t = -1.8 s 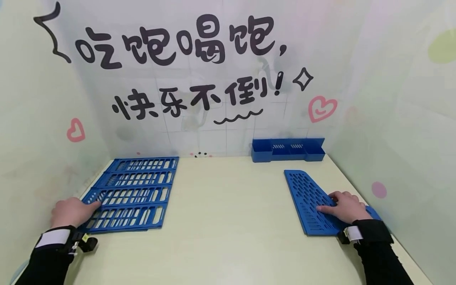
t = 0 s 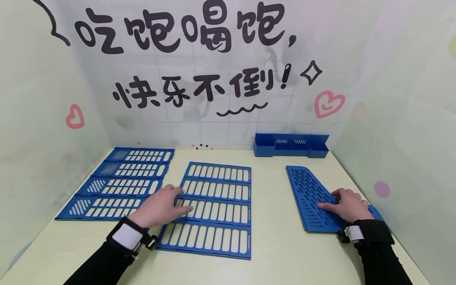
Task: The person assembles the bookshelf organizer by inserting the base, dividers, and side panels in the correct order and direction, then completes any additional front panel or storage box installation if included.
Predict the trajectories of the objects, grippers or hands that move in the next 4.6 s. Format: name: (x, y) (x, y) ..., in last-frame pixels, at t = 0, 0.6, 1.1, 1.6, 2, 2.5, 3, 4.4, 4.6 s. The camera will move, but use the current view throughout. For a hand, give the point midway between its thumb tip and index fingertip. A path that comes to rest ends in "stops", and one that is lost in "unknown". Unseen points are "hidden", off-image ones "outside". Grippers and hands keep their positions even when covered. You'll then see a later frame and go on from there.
blue L-shaped perforated divider: (323, 203) (324, 196) (292, 149) (274, 145) (273, 146) (276, 152) (269, 147) (228, 148) (228, 146)
left hand: (184, 205) (201, 207) (202, 206) (206, 208) (206, 208) (195, 200) (196, 199) (199, 203) (200, 203)
right hand: (320, 199) (322, 197) (294, 158) (276, 149) (275, 151) (283, 159) (277, 155) (238, 155) (235, 155)

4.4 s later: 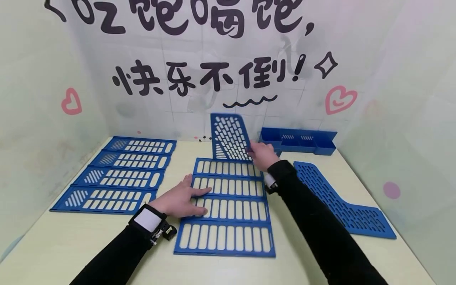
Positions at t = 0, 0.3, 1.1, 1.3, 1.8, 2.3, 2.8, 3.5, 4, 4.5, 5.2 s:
blue L-shaped perforated divider: (235, 142) (235, 140) (219, 138) (216, 139) (223, 136) stops
blue L-shaped perforated divider: (330, 205) (330, 205) (330, 205) (330, 205) (330, 205) (330, 205) (340, 203) (339, 200) (319, 165) (301, 154) (298, 154)
left hand: (204, 199) (204, 199) (203, 202) (203, 202) (198, 197) (200, 207) (203, 208) (202, 207) (200, 199) (198, 200) (196, 196)
right hand: (245, 151) (241, 150) (226, 150) (224, 149) (255, 146) (328, 202) (331, 208) (332, 208) (317, 178) (299, 167) (297, 168)

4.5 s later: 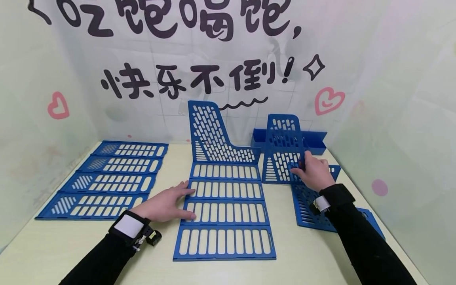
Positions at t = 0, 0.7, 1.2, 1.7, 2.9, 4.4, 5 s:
blue L-shaped perforated divider: (288, 156) (286, 156) (285, 155) (274, 157) (271, 165) (234, 153) (234, 153)
blue L-shaped perforated divider: (313, 208) (313, 208) (313, 208) (313, 208) (313, 208) (313, 208) (323, 200)
left hand: (190, 202) (188, 199) (186, 198) (187, 198) (189, 203) (196, 216) (196, 212)
right hand: (290, 168) (288, 169) (284, 168) (276, 168) (268, 175) unknown

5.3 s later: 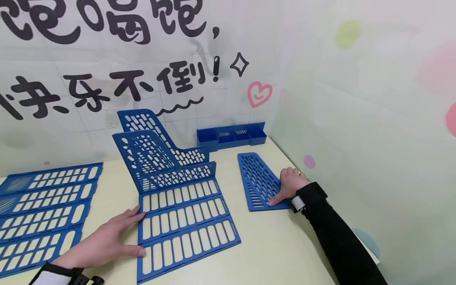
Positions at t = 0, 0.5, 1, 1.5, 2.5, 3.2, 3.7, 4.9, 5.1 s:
blue L-shaped perforated divider: (266, 184) (263, 169) (242, 161) (237, 167) (195, 175) (156, 188) (153, 181) (152, 168) (152, 168)
blue L-shaped perforated divider: hidden hidden hidden hidden (268, 182) (268, 182) (268, 182) (265, 170) (256, 168)
left hand: (140, 229) (140, 226) (146, 243) (146, 242) (146, 244) (145, 246) (145, 246) (138, 228) (131, 225)
right hand: (271, 192) (261, 177) (245, 172) (240, 177) (202, 185) (167, 194) (192, 185) (268, 186) (260, 179)

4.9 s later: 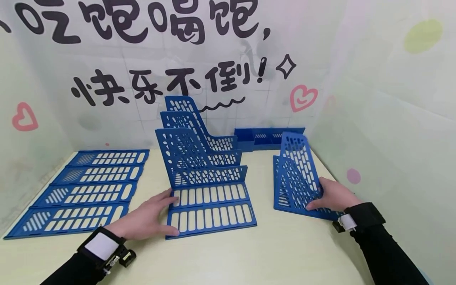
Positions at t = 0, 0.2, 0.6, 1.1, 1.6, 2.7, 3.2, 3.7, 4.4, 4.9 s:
blue L-shaped perforated divider: (286, 192) (286, 192) (286, 192) (286, 192) (286, 192) (286, 192) (286, 192) (286, 192) (298, 186) (287, 184)
blue L-shaped perforated divider: (302, 179) (293, 175) (274, 169) (275, 170) (247, 175) (196, 180) (192, 179) (189, 178) (184, 176) (184, 176)
left hand: (174, 214) (168, 210) (168, 211) (167, 214) (168, 217) (166, 216) (164, 223) (171, 215) (177, 203) (173, 209)
right hand: (302, 196) (295, 187) (279, 186) (282, 189) (255, 190) (218, 193) (230, 195) unknown

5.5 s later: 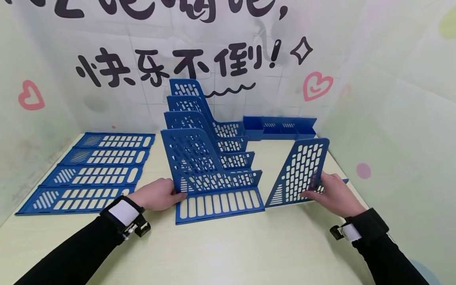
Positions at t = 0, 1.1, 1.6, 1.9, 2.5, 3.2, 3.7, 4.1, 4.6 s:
blue slotted rectangular base panel: (216, 177) (216, 177) (216, 177) (221, 180) (223, 182) (222, 181) (232, 176) (273, 176) (282, 169)
blue L-shaped perforated divider: (197, 104) (197, 104) (197, 104) (211, 106) (213, 108) (213, 107) (204, 112) (226, 120) (237, 131)
blue L-shaped perforated divider: (196, 121) (196, 121) (196, 121) (206, 123) (209, 125) (204, 121) (195, 128) (224, 140) (237, 153)
blue L-shaped perforated divider: (193, 129) (193, 129) (193, 129) (203, 135) (206, 140) (195, 138) (188, 147) (223, 161) (236, 175)
blue L-shaped perforated divider: (303, 176) (275, 190) (205, 192) (199, 209) (204, 207) (189, 202) (186, 208) (235, 227) (242, 225)
blue L-shaped perforated divider: (197, 165) (197, 165) (197, 165) (201, 167) (204, 166) (187, 160) (182, 167) (226, 185) (237, 195)
left hand: (177, 200) (178, 201) (179, 199) (180, 198) (179, 182) (169, 150) (161, 160) (165, 177) (171, 197)
right hand: (295, 189) (270, 202) (219, 205) (208, 212) (248, 200) (262, 198) (268, 190) (306, 179) (305, 175)

